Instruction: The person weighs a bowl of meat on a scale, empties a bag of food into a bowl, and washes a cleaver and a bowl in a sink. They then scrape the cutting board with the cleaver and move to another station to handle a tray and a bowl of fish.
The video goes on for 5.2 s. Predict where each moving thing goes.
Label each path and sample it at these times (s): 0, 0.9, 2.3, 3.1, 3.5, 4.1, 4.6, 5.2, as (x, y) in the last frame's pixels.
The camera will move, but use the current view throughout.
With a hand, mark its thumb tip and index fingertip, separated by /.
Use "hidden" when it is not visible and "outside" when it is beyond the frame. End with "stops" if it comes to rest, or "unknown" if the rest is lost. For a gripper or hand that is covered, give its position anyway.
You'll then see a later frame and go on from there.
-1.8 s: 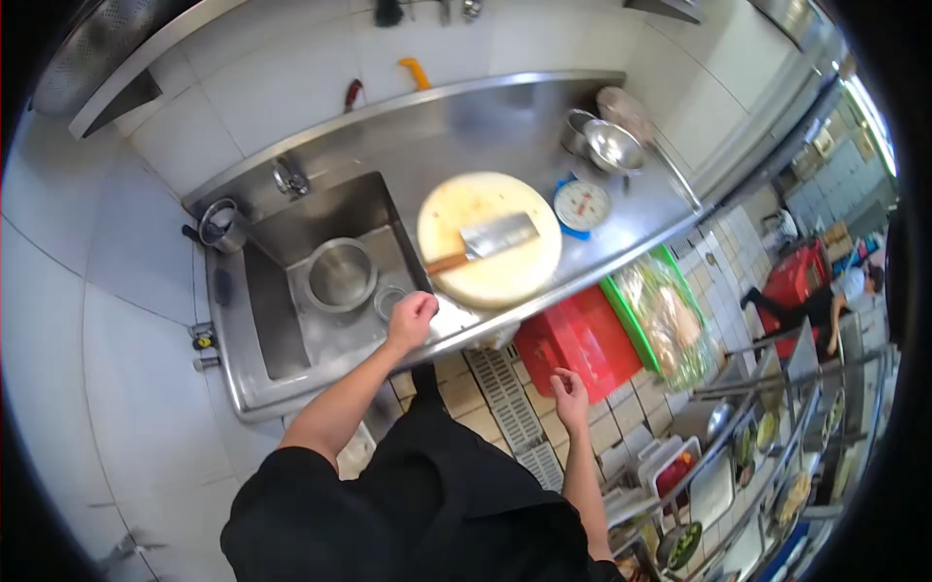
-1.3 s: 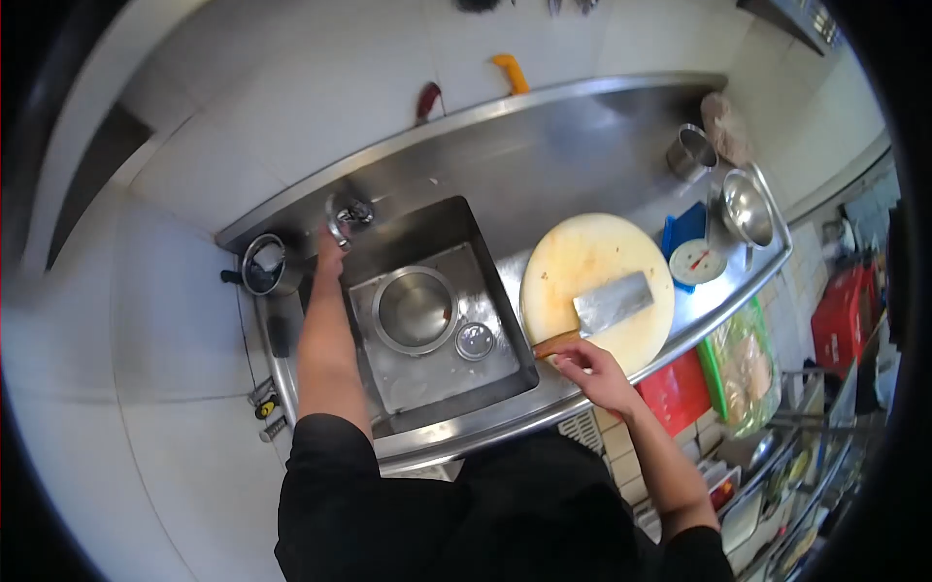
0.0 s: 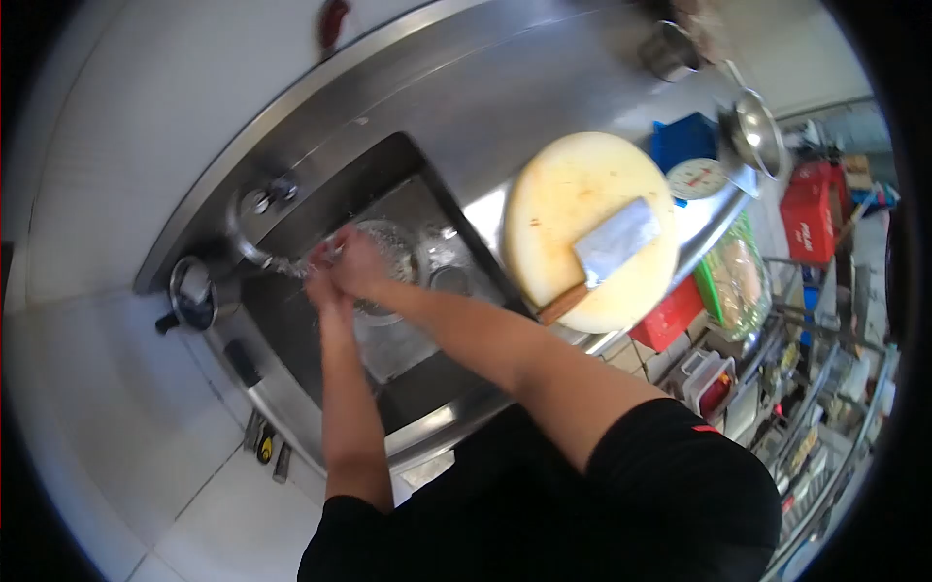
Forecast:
cleaver with wooden handle: (607, 249) (607, 249) (659, 202) (574, 164) (439, 189) (563, 311) (603, 283) (589, 259)
left hand: (309, 257)/(319, 247) (270, 216)/(259, 195) (668, 238)/(654, 235) (603, 207)/(587, 202) (486, 226)/(465, 230) (574, 357)/(560, 361) (613, 324)/(599, 321) (605, 299)/(592, 299)
right hand: (323, 254)/(341, 250) (729, 173)/(715, 161) (689, 252)/(689, 255) (662, 246)/(665, 229) (668, 243)/(667, 228) (681, 194)/(671, 181) (688, 203)/(676, 193) (709, 199)/(699, 191)

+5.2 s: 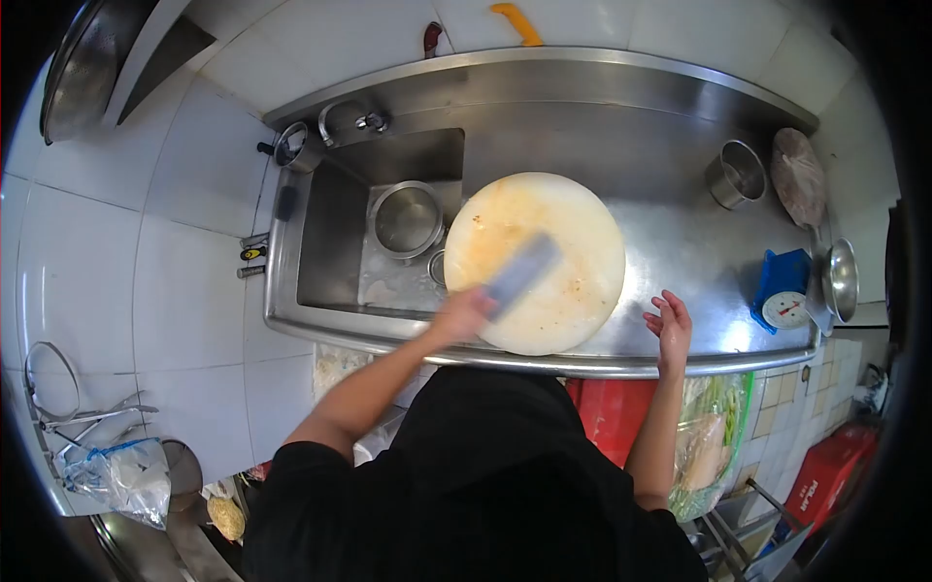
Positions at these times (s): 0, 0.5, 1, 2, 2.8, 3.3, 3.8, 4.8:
cleaver with wooden handle: (515, 278) (561, 317) (559, 298) (374, 182) (355, 229) (415, 176) (557, 225) (445, 172)
round cutting board: (534, 262) (534, 262) (534, 262) (531, 257) (530, 219) (529, 205) (510, 265) (512, 266)
left hand: (491, 302)/(486, 298) (532, 339)/(522, 337) (528, 318)/(518, 315) (368, 212)/(361, 210) (353, 259)/(349, 262) (400, 205)/(400, 208) (540, 250)/(532, 241) (446, 199)/(438, 202)
right hand: (666, 303)/(663, 293) (668, 313)/(666, 304) (665, 342)/(662, 334) (576, 271)/(621, 293) (597, 154)/(616, 154) (590, 191)/(619, 183) (591, 264)/(603, 260) (596, 269)/(601, 264)

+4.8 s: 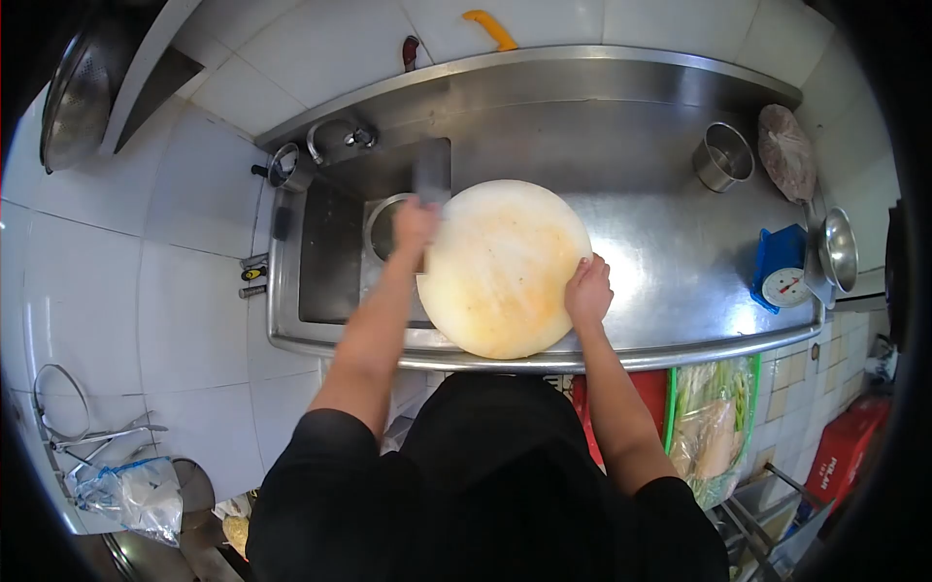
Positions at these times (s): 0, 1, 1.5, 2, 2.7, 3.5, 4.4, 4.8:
cleaver with wooden handle: (431, 180) (440, 185) (346, 203) (345, 250) (494, 218) (378, 175) (443, 144) (355, 211)
round cutting board: (504, 268) (505, 268) (502, 268) (506, 256) (531, 246) (522, 246) stops
left hand: (435, 207)/(427, 210) (438, 219)/(432, 216) (356, 228)/(349, 228) (348, 277)/(350, 281) (492, 252)/(491, 236) (388, 203)/(379, 202) (449, 173)/(436, 169) (358, 243)/(352, 236)
right hand: (586, 263)/(592, 258) (592, 262)/(589, 261) (586, 263)/(590, 264) (560, 231)/(587, 218) (593, 291)/(603, 286) (591, 290)/(603, 283) (598, 276)/(605, 267) (599, 273)/(604, 264)

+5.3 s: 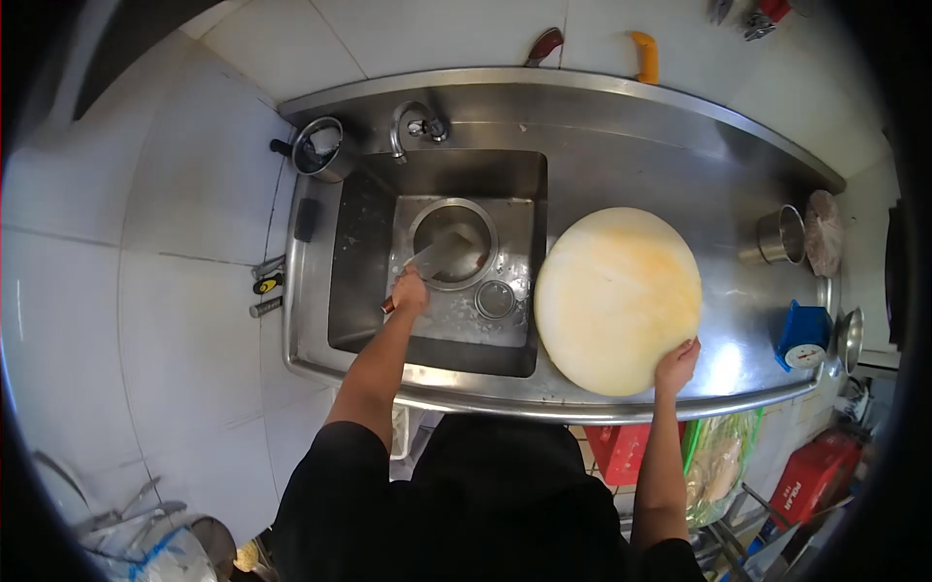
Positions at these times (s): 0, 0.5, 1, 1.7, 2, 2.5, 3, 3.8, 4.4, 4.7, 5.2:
cleaver with wooden handle: (433, 259) (447, 277) (437, 274) (383, 231) (531, 258) (619, 295) (608, 298) (608, 298) hidden hidden hidden
blue kitchen scale with steel pan: (808, 336) (808, 336) (808, 336) (808, 336) (808, 336) (805, 339) (784, 357) (644, 542) outside outside outside
shiny steel bowl: (850, 339) (850, 339) (850, 339) (850, 339) (850, 339) (850, 339) (819, 300) hidden hidden hidden hidden
left hand: (418, 286)/(412, 273) (425, 266)/(427, 258) (410, 272)/(416, 268) (355, 269)/(350, 260) (497, 314)/(499, 304) (659, 366)/(671, 342) (828, 399)/(853, 384) (462, 217)/(454, 204) outside outside outside
right hand: (690, 340)/(692, 334) (454, 284)/(454, 262) (452, 278)/(440, 253) (468, 259)/(474, 269) (709, 345)/(719, 332) (838, 357)/(836, 346) (815, 383)/(817, 372) outside outside outside outside

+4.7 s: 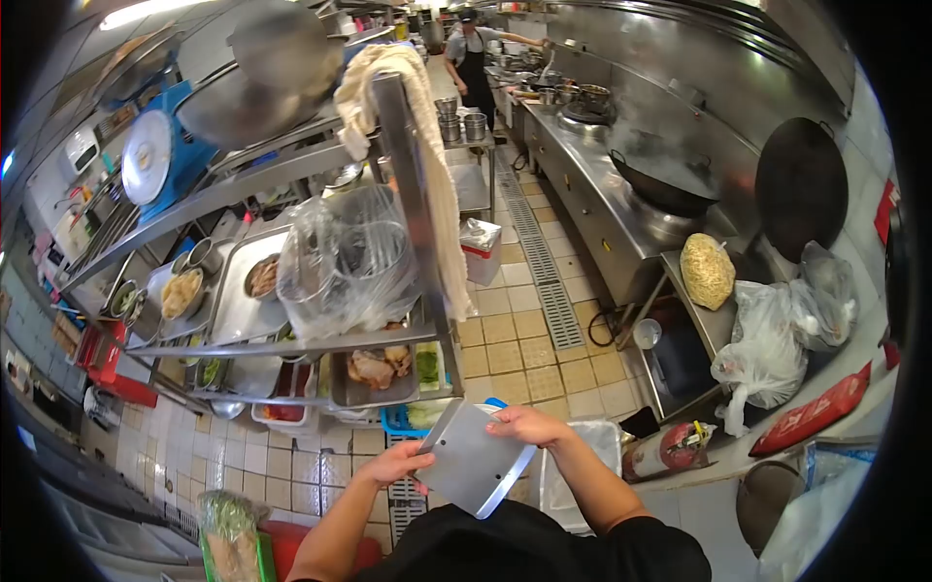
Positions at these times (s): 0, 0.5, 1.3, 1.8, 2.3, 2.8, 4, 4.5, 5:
blue kitchen scale with steel pan: (475, 457) (538, 331) (492, 196) (436, 127) (402, 129) (359, 152) (352, 198) (350, 199) (371, 139)
left hand: (434, 459)/(445, 455) (500, 322)/(513, 329) (488, 190)/(489, 191) (436, 122)/(435, 125) (407, 122)/(402, 125) (364, 150)/(361, 154) (335, 194)/(340, 199) (336, 196)/(329, 211) (373, 137)/(360, 131)
right hand: (486, 431)/(483, 440) (611, 303)/(577, 311) (579, 214)/(573, 218) (485, 129)/(470, 130) (442, 143)/(433, 122) (452, 141)/(444, 128) (514, 190)/(515, 193) (442, 138)/(432, 123) (441, 142)/(431, 128)

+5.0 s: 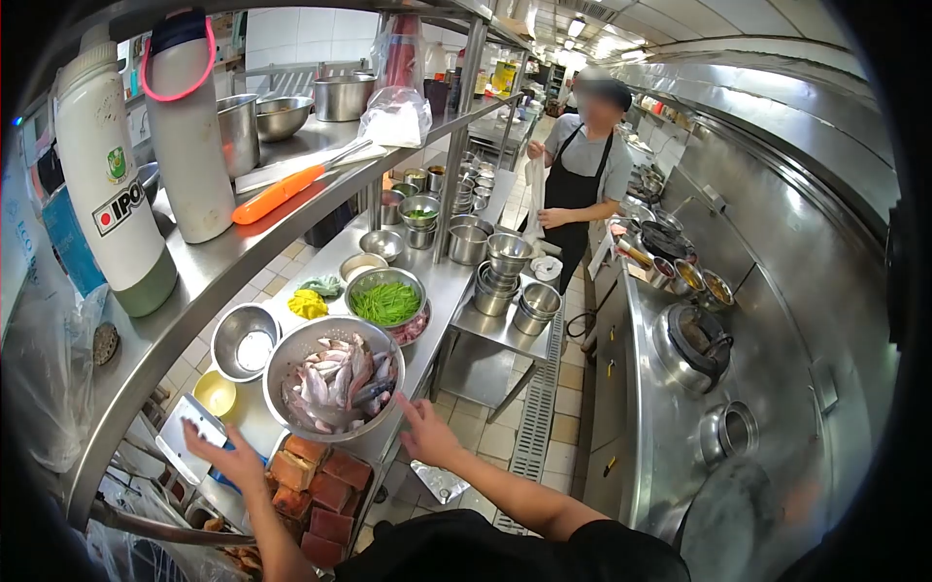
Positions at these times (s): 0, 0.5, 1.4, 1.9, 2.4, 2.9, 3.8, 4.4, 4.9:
left hand: (221, 428)/(183, 420) (276, 422)/(245, 401) (295, 421)/(291, 408) (291, 417)/(289, 408) (293, 418)/(285, 410) (216, 390)/(190, 376) (187, 380)/(169, 339) (450, 541)/(462, 526) outside
right hand: (409, 437)/(403, 396) (508, 533)/(510, 537) (521, 533)/(522, 539) (526, 536)/(527, 544) (526, 532)/(527, 538) (527, 534)/(526, 541) outside outside outside

